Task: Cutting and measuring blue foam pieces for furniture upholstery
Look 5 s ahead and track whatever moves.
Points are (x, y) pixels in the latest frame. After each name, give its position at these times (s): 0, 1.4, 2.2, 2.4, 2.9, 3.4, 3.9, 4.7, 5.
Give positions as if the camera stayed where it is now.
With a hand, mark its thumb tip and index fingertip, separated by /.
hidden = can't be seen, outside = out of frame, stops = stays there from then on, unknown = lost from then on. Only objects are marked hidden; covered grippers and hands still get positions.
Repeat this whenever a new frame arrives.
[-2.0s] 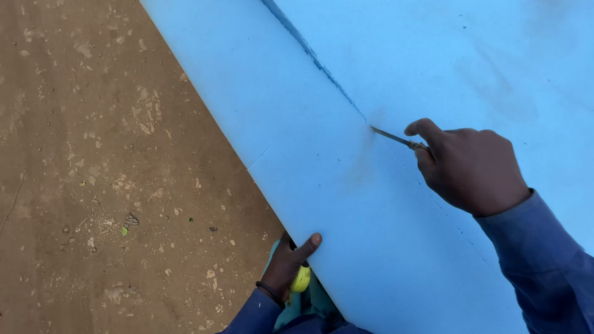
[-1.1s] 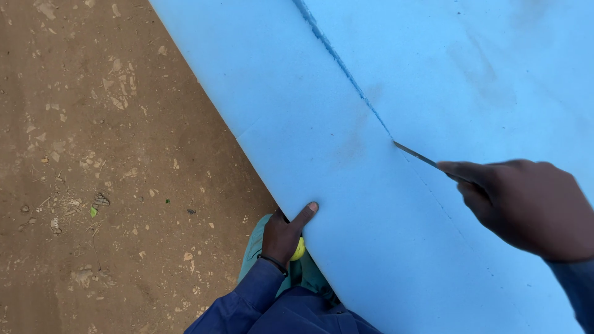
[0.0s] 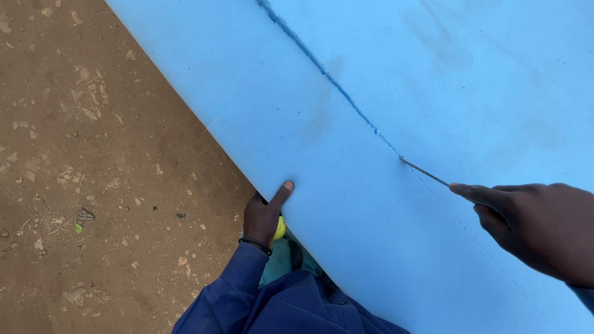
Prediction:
long thin cutting blade: (432, 176) (428, 194) (494, 254) (513, 259) (496, 245) (503, 246) (515, 261) (532, 288) (559, 305)
yellow tape measure: (278, 228) (271, 223) (268, 224) (256, 219) outside outside outside outside outside
long blue foam strip: (311, 162) (325, 181) (325, 187) (334, 206) (409, 261) (419, 268) (431, 278) (445, 299) (451, 305)
left hand: (290, 184)/(281, 179) (284, 184)/(276, 178) (283, 184)/(272, 178) (269, 176)/(266, 181) (400, 315)/(374, 279) (414, 326)/(389, 295) (411, 323)/(382, 293) (406, 320)/(381, 287) (403, 315)/(380, 287)
right hand: (484, 212)/(456, 186) (451, 211)/(431, 192) (564, 310)/(525, 270) (582, 317)/(540, 274) (541, 288)/(516, 254) (550, 271)/(521, 246) (555, 283)/(528, 258) (575, 314)/(548, 285) outside/(578, 306)

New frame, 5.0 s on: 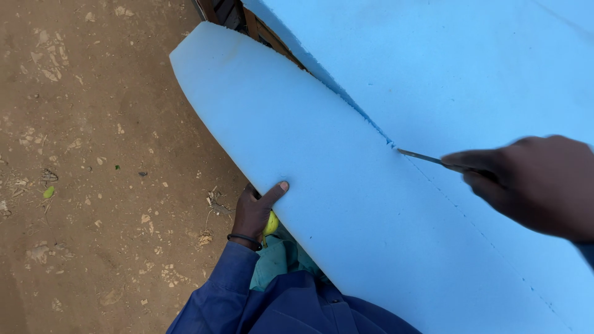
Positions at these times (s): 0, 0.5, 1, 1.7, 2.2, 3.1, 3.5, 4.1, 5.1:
long thin cutting blade: (429, 159) (435, 175) (425, 179) (487, 225) (491, 224) (482, 231) (508, 251) (510, 251) (536, 253)
yellow tape measure: (270, 223) (267, 222) (265, 219) (264, 220) (299, 266) outside outside outside outside
long blue foam strip: (339, 181) (350, 202) (348, 211) (359, 216) (388, 248) (430, 278) (438, 290) (448, 294) (430, 312)
left hand: (284, 185)/(276, 173) (283, 185)/(275, 177) (281, 184)/(275, 174) (282, 187)/(276, 177) (311, 225)/(306, 218) (391, 303)/(370, 281) (392, 308)/(369, 279) (398, 318)/(376, 284) outside/(340, 295)
right hand: (471, 176)/(448, 159) (475, 194)/(450, 175) (454, 194)/(432, 177) (551, 266)/(523, 233) (557, 266)/(516, 227) (522, 254)/(495, 230) (560, 288)/(526, 256) (555, 284)/(526, 256) outside/(577, 282)

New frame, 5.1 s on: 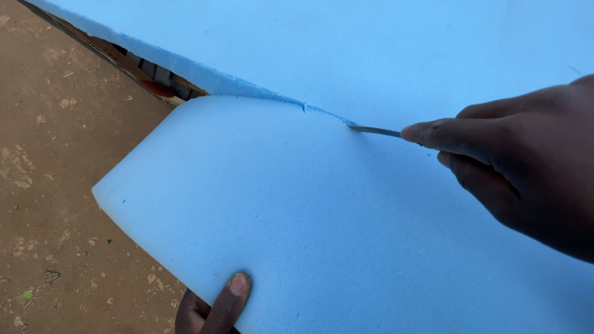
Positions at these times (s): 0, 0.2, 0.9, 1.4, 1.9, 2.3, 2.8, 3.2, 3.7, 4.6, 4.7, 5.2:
long thin cutting blade: (382, 132) (368, 161) (334, 175) (345, 181) (363, 191) (405, 210) (432, 224) (488, 260) (514, 275) (497, 263) (497, 263) (506, 266)
yellow tape measure: (276, 327) outside (283, 308) (283, 310) (283, 306) (280, 306) (277, 305) (274, 307) (270, 311) outside outside outside
long blue foam strip: (325, 223) (320, 237) (315, 238) (317, 235) (323, 239) (327, 248) (335, 254) (342, 259) (354, 273) (366, 260) (363, 260) (375, 264)
left hand: (256, 275)/(249, 243) (264, 278)/(253, 252) (289, 264)/(275, 248) (290, 265)/(274, 256) (288, 258)/(274, 257) (288, 264)/(274, 257) (286, 264)/(272, 255) (285, 266)/(272, 258) (283, 269)/(269, 253) (359, 312)/(336, 289) (359, 311)/(337, 295) (364, 317)/(342, 298)
right hand: (466, 159)/(423, 139) (424, 175)/(389, 160) (354, 180)/(337, 171) (362, 183)/(347, 177) (386, 198)/(374, 192) (443, 223)/(417, 207) (472, 236)/(442, 222) (564, 296)/(522, 267) (591, 308)/(550, 286) (556, 292)/(528, 266) (555, 295)/(527, 267) (579, 309)/(533, 269)

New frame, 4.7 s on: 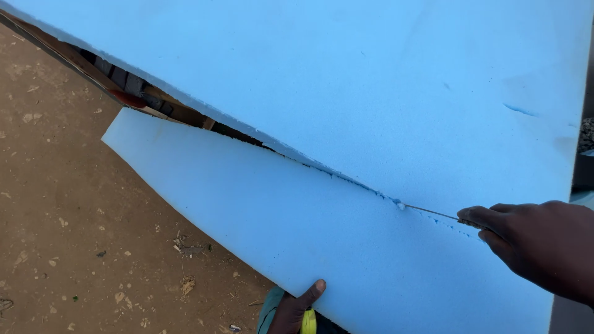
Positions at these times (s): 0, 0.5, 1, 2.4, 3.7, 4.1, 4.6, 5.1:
long thin cutting blade: (438, 214) (444, 213) (410, 201) (522, 242) (523, 258) outside (556, 224) (517, 170)
yellow tape measure: (308, 322) (321, 330) outside outside outside outside (344, 331) (335, 328)
long blue foam strip: (325, 232) (336, 234) (344, 241) (348, 244) (352, 246) (354, 244) (355, 244) (350, 252)
left hand: (320, 276)/(303, 271) (325, 282)/(308, 272) (366, 301)/(342, 280) (362, 296)/(342, 285) (354, 294)/(330, 274) (355, 294)/(334, 276) (354, 289)/(330, 271) (339, 288)/(328, 283)
right hand: (485, 233)/(463, 215) (503, 240)/(466, 214) (439, 208)/(416, 195) outside/(562, 242) (569, 277)/(537, 255) outside unknown

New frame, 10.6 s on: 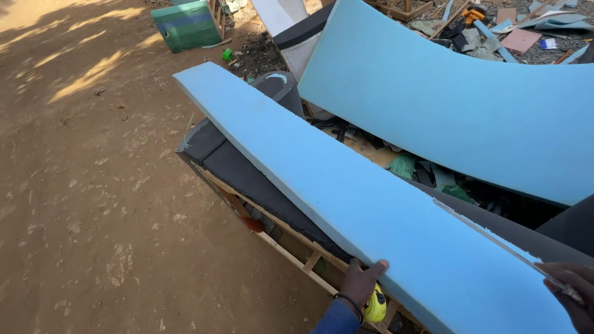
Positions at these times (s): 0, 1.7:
long thin cutting blade: (501, 246) (465, 317)
long blue foam strip: (357, 199) (393, 215)
left hand: (385, 260)/(354, 257) (324, 154)/(324, 129)
right hand: (545, 280)/(536, 263) (413, 292)/(396, 307)

